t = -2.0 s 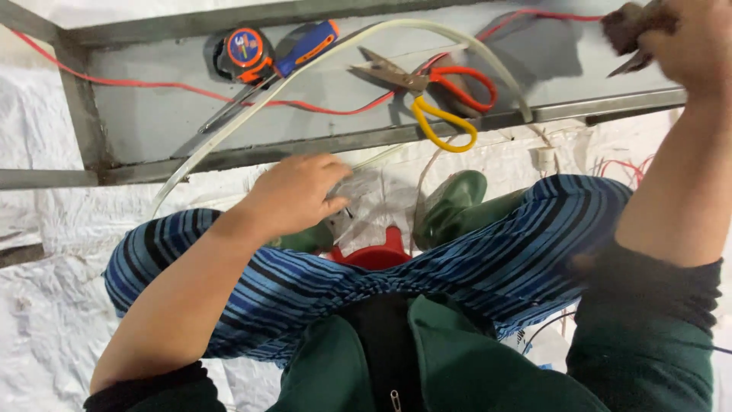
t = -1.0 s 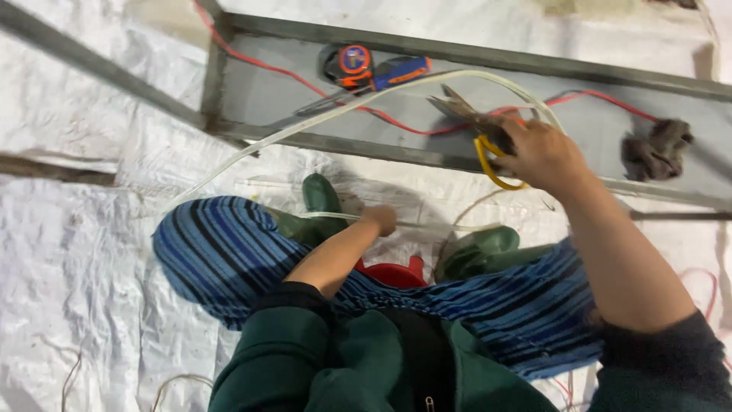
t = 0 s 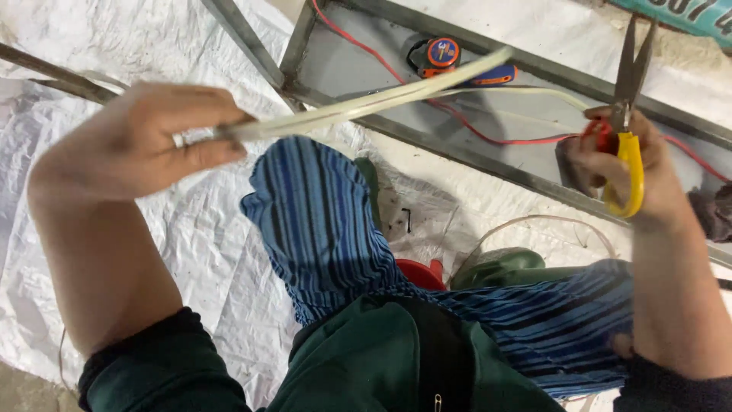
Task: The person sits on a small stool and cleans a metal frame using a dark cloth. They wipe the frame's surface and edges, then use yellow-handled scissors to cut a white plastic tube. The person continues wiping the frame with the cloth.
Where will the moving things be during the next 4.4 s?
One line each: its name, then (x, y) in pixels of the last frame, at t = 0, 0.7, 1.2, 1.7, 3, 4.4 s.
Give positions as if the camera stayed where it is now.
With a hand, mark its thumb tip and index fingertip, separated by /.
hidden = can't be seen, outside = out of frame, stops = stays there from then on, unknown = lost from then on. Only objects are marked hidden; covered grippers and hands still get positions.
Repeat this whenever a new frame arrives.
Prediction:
scissors with yellow and red handles: (622, 126) (715, 117) (668, 107) (713, 98) (653, 110) (629, 111)
long white plastic tube: (300, 121) (533, 151) (501, 146) (546, 105) (525, 125) (499, 124)
left hand: (245, 159)/(261, 144) (368, 161)/(370, 143) (560, 170)/(603, 109) (536, 137)/(559, 124) (526, 152)/(535, 150) (531, 147)/(524, 141)
right hand: (587, 157)/(590, 118) (650, 143)/(672, 75) (595, 135)/(613, 79) (624, 128)/(658, 64) (593, 144)/(600, 94) (567, 147)/(568, 118)

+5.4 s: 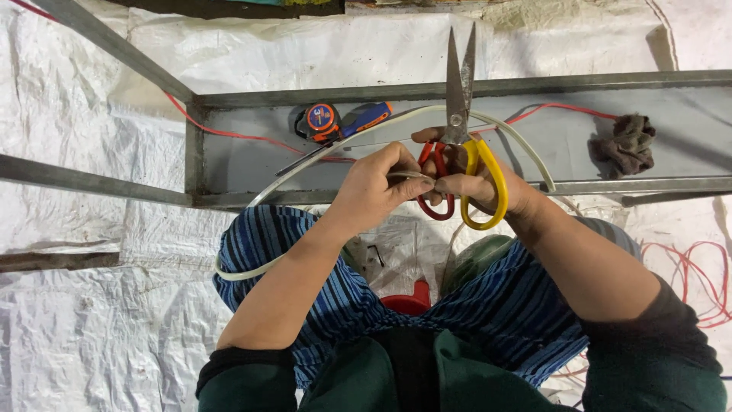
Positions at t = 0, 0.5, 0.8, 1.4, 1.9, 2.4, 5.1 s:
scissors with yellow and red handles: (457, 134) (471, 125) (477, 118) (475, 115) (475, 115) (473, 112) (460, 143)
left hand: (433, 181)/(418, 172) (426, 170)/(421, 162) (422, 160)/(413, 152) (432, 167)/(421, 163) stops
right hand: (431, 186)/(415, 161) (440, 174)/(430, 128) (445, 165)/(437, 109) (447, 155)/(438, 103) (446, 159)/(434, 107) (442, 159)/(436, 109) (469, 169)/(475, 134)

